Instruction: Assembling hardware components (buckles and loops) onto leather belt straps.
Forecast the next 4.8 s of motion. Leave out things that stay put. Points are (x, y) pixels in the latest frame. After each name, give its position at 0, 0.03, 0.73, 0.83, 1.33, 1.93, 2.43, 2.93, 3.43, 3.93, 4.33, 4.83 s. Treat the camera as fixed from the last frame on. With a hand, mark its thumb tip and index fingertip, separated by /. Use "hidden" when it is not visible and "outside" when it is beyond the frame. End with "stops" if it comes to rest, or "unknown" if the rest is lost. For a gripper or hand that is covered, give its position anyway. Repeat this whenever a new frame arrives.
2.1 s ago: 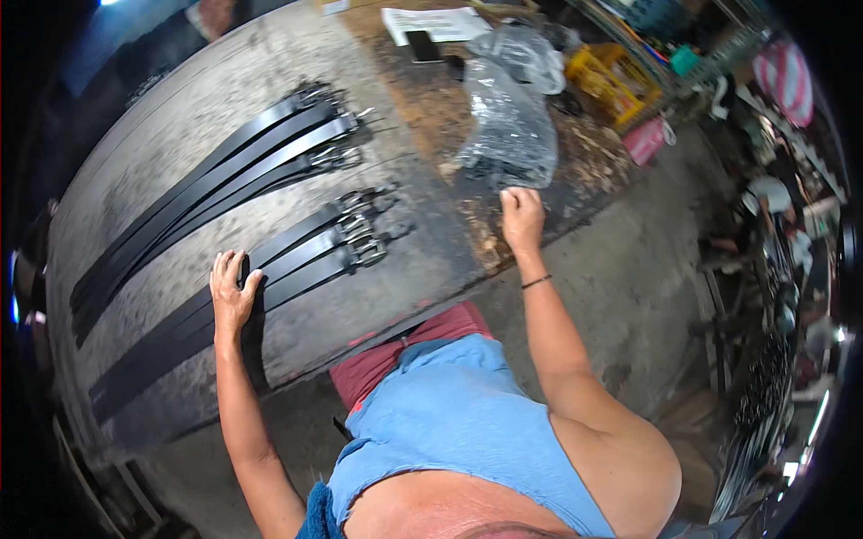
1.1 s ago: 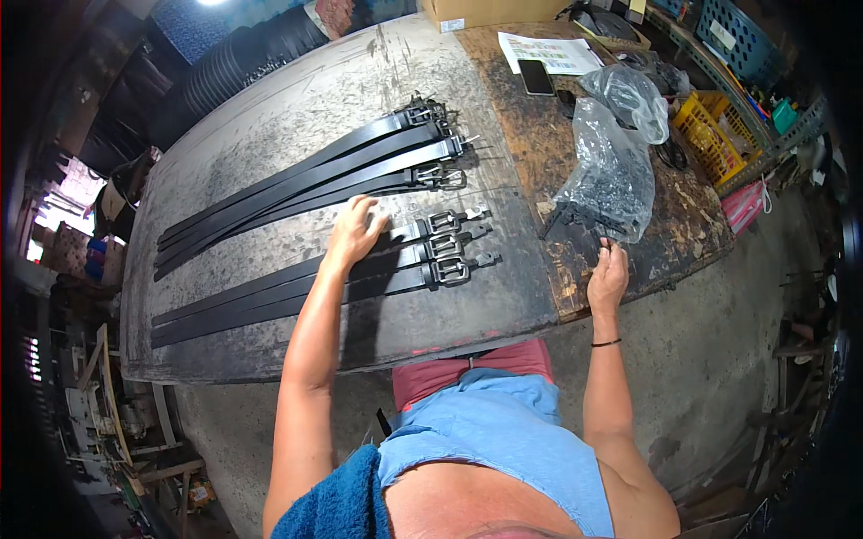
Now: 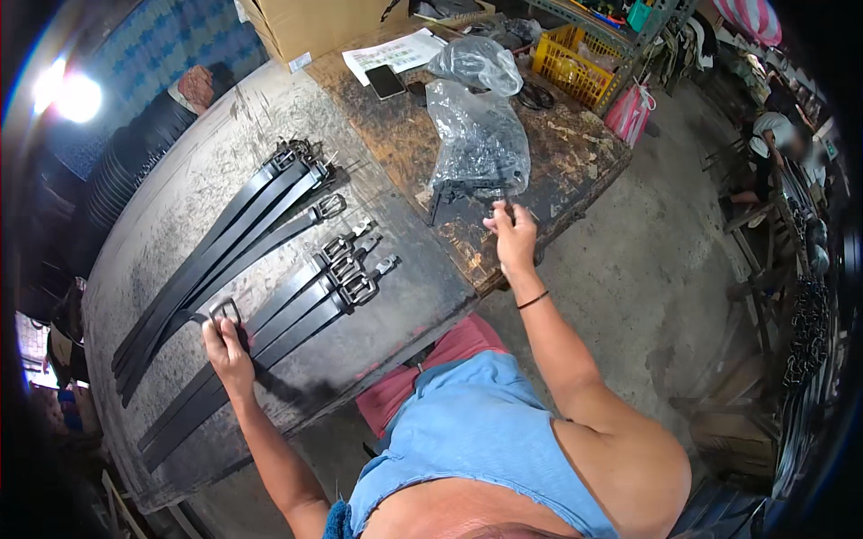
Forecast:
black leather belt with metal buckle: (186, 318) (191, 318) (240, 365) (240, 358) (235, 368) (231, 368) (220, 375) (224, 377) (236, 367) (240, 364) (245, 373) (242, 374)
bunch of black plastic hang tags: (507, 209) (503, 209) (322, 314) (331, 301) (345, 304) (372, 312) (380, 315) (382, 268) (403, 288) (428, 239) (455, 219) (443, 217)
left hand: (221, 316)/(229, 323) (227, 324)/(236, 331) (335, 359)/(333, 353) (334, 344)/(332, 348) (338, 340)/(334, 327) (356, 330)/(343, 321) (370, 331)/(355, 309) (391, 347)/(366, 332) (373, 343)/(359, 338) (380, 328)/(348, 303) (382, 303)/(346, 278) (388, 306)/(337, 273)
right hand: (494, 211)/(491, 211) (488, 214)/(484, 213) (340, 333)/(331, 337) (347, 317)/(336, 323) (350, 316)/(362, 331) (369, 317)/(368, 310) (377, 329)/(382, 317) (377, 297)/(376, 301) (377, 322)/(381, 320) (397, 268)/(403, 271) (424, 233)/(425, 237) (415, 234)/(414, 238)

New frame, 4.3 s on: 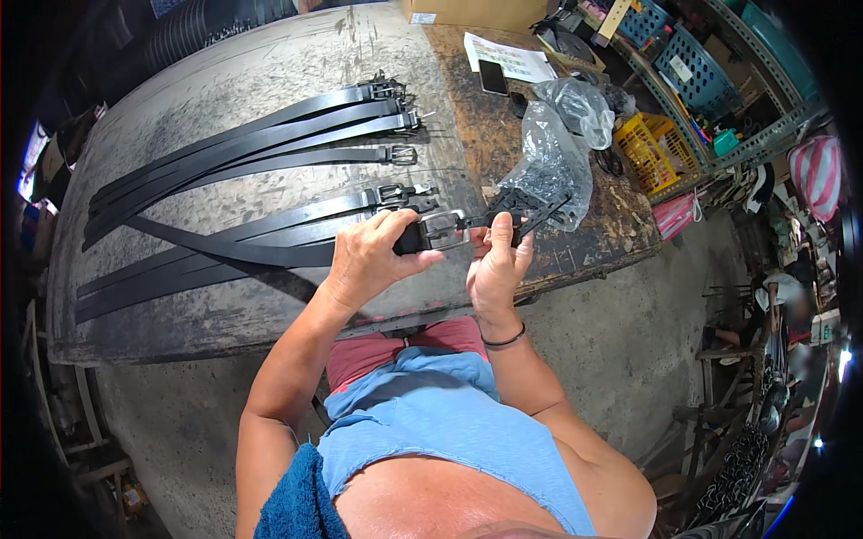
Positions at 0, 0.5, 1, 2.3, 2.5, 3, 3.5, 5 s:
black leather belt with metal buckle: (270, 255) (261, 255) (260, 260) (219, 247) (230, 250) (234, 243) stops
black leather belt with metal buckle: (249, 166) (249, 166) (249, 166) (249, 166) (249, 166) (249, 166) (238, 176) (224, 205)
bunch of black plastic hang tags: (535, 220) (524, 212) (492, 206) (452, 205) (442, 199) (516, 215) (499, 225) (461, 215)
left hand: (432, 258)/(413, 218) (436, 264)/(405, 209) (427, 260)/(401, 213) (217, 265)/(209, 237) (209, 270)/(200, 246) (218, 264)/(204, 238) (364, 169)/(359, 159) (334, 235)/(334, 187)
right hand: (504, 217)/(500, 220) (494, 213)/(488, 217) (479, 218)/(464, 233) (454, 196)/(450, 210) (431, 206)/(428, 217) (512, 225)/(502, 235) (503, 236)/(491, 237) (466, 227)/(464, 222)

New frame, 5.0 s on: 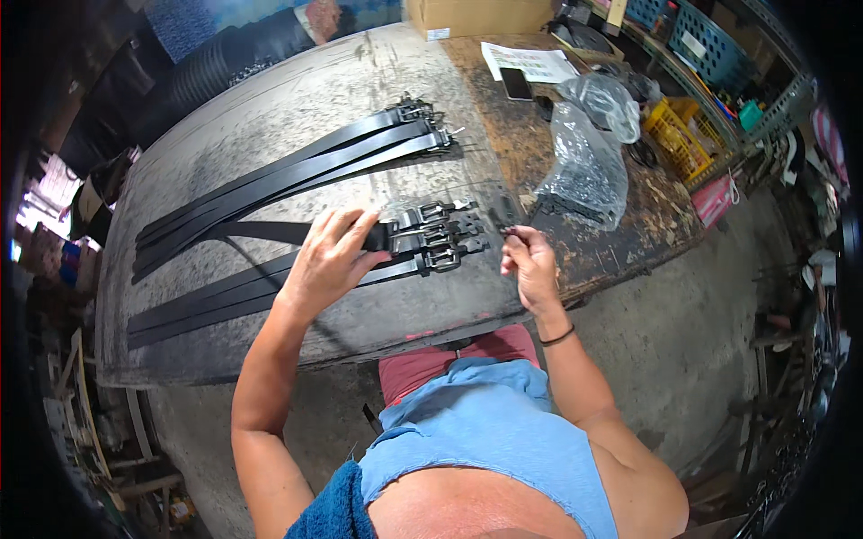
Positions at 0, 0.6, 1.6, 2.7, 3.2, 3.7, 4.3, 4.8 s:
black leather belt with metal buckle: (276, 232) (270, 258) (268, 283) (240, 304) (228, 309) (291, 253) (332, 263) (344, 306)
bunch of black plastic hang tags: (506, 226) (452, 249) (429, 271) (470, 254) (498, 293) (536, 231) (595, 222) (683, 227)
left hand: (384, 255)/(380, 210) (352, 290)/(352, 276) (415, 305)/(415, 297) (455, 318)/(445, 309) (465, 314)/(440, 312) (449, 279)/(431, 231) (478, 270)/(463, 232) (459, 317)/(458, 276)
right hand: (511, 238)/(509, 234) (446, 256)/(449, 256) (426, 281)/(434, 276) (476, 262)/(460, 268) (465, 296)/(474, 293) (516, 223)/(514, 232) (570, 216)/(567, 225) (680, 219)/(673, 229)

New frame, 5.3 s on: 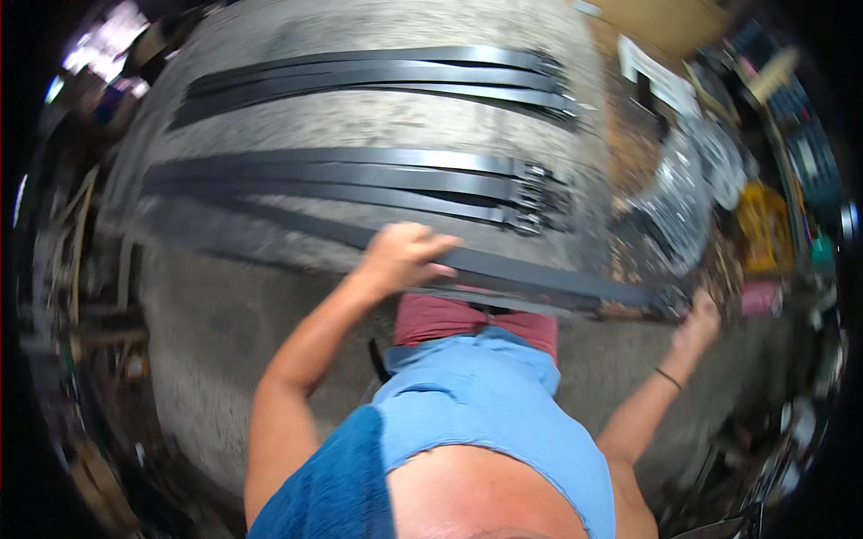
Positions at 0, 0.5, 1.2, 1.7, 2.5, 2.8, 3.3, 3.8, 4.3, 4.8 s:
black leather belt with metal buckle: (431, 253) (348, 214) (320, 209) stops
black leather belt with metal buckle: hidden hidden (401, 72) (407, 78) (429, 97) (419, 113) (414, 123) (420, 132) (415, 124) (429, 157)
bunch of black plastic hang tags: (704, 290) (583, 231) (622, 263) (612, 264) (630, 239) (607, 218) (626, 233) (630, 228) (538, 244) hidden
left hand: (446, 275)/(454, 242) (296, 219)/(295, 193) (380, 181)/(374, 148) (533, 101)/(532, 79) (562, 192)/(557, 142) (548, 236)/(556, 184) (565, 233)/(569, 191) (559, 244)/(566, 204) (495, 237)/(519, 205) (509, 286)/(527, 279)
right hand: (700, 294)/(698, 291) (564, 239)/(569, 245) (611, 261)/(601, 263) (604, 262)/(596, 269) (611, 248)/(594, 246) (606, 224)/(574, 226) (613, 230)/(594, 233) (613, 232)/(589, 236) (542, 252)/(535, 244) (514, 279)/(501, 268)

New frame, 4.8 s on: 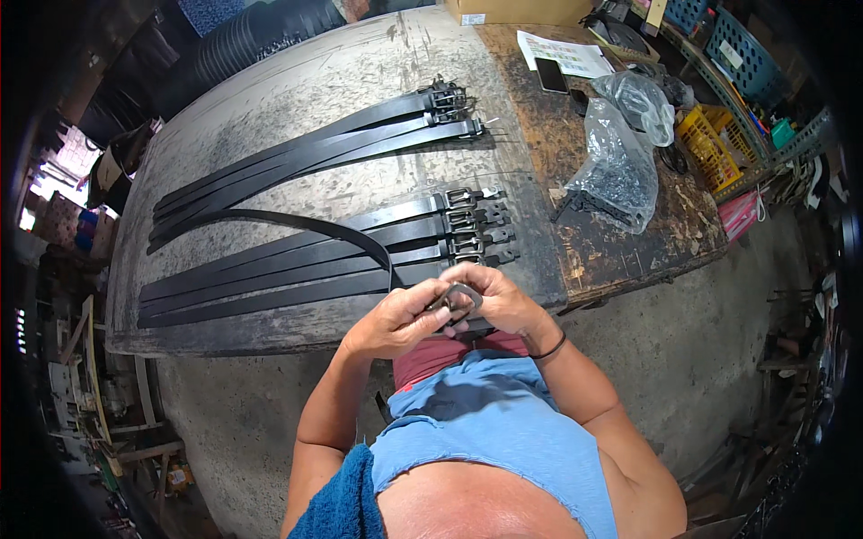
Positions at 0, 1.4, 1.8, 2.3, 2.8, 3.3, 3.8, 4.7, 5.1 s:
black leather belt with metal buckle: (330, 229) (277, 229) (250, 249) (247, 253) (323, 284) (329, 279) (313, 275) (294, 277) (294, 277)
bunch of black plastic hang tags: hidden (503, 285) (517, 287) (531, 291) (698, 232) (634, 217) (498, 240) stops
black plastic hang tag: hidden hidden hidden hidden hidden hidden (561, 211) (566, 207) (575, 225)
left hand: (446, 309)/(463, 297) (505, 288)/(502, 263) (528, 300)/(501, 285) (529, 292)/(507, 289) (467, 290)/(458, 249) (378, 288)/(365, 260) (274, 294)/(259, 271) (287, 263)/(272, 248) (426, 175)/(416, 161)
right hand: (454, 301)/(441, 295) (535, 276)/(519, 263) (535, 269)/(526, 276) (550, 281)/(533, 272) (724, 220)/(703, 213) (644, 208)/(639, 206) (504, 226)/(506, 225) (556, 221)/(567, 220) (573, 248)/(574, 247)

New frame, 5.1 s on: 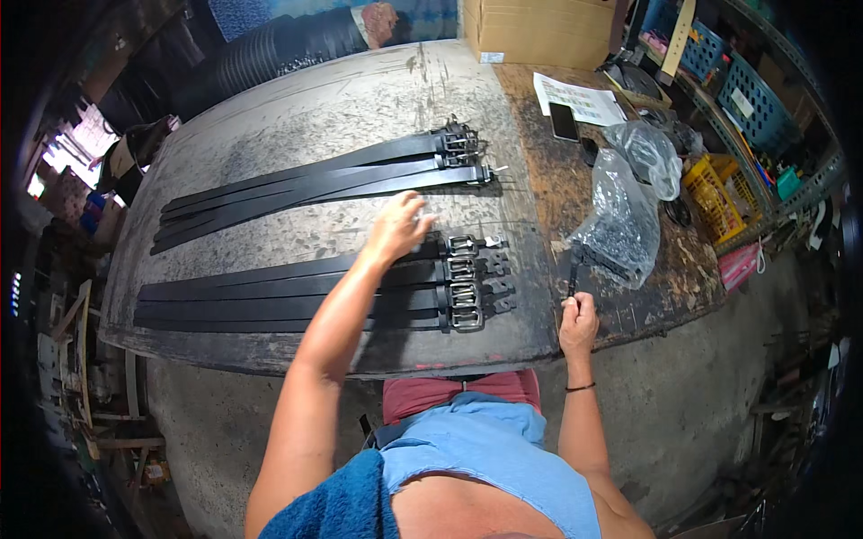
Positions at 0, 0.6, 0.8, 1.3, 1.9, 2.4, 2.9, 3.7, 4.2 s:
black leather belt with metal buckle: (317, 194) (322, 197) (326, 196) (309, 204) (308, 281) (302, 287) (304, 293) stops
black plastic hang tag: (573, 279) (570, 276) (568, 273) (560, 289) (458, 331) (441, 350) (463, 328) (468, 333) (475, 337)
left hand: (431, 219)/(422, 204) (481, 202)/(468, 183) (470, 207)/(459, 181) (426, 241)/(405, 218) (430, 353)/(436, 326) (421, 343)/(427, 342) (439, 342)/(440, 324) (461, 367)/(450, 360) (460, 353)/(454, 345)
right hand: (569, 300)/(570, 299) (569, 303)/(571, 302) (567, 302)/(571, 299) (583, 297)/(582, 293) (455, 328)/(453, 318) (438, 359)/(443, 332) (457, 327)/(462, 324) (469, 331)/(459, 335) (470, 334)/(463, 335)

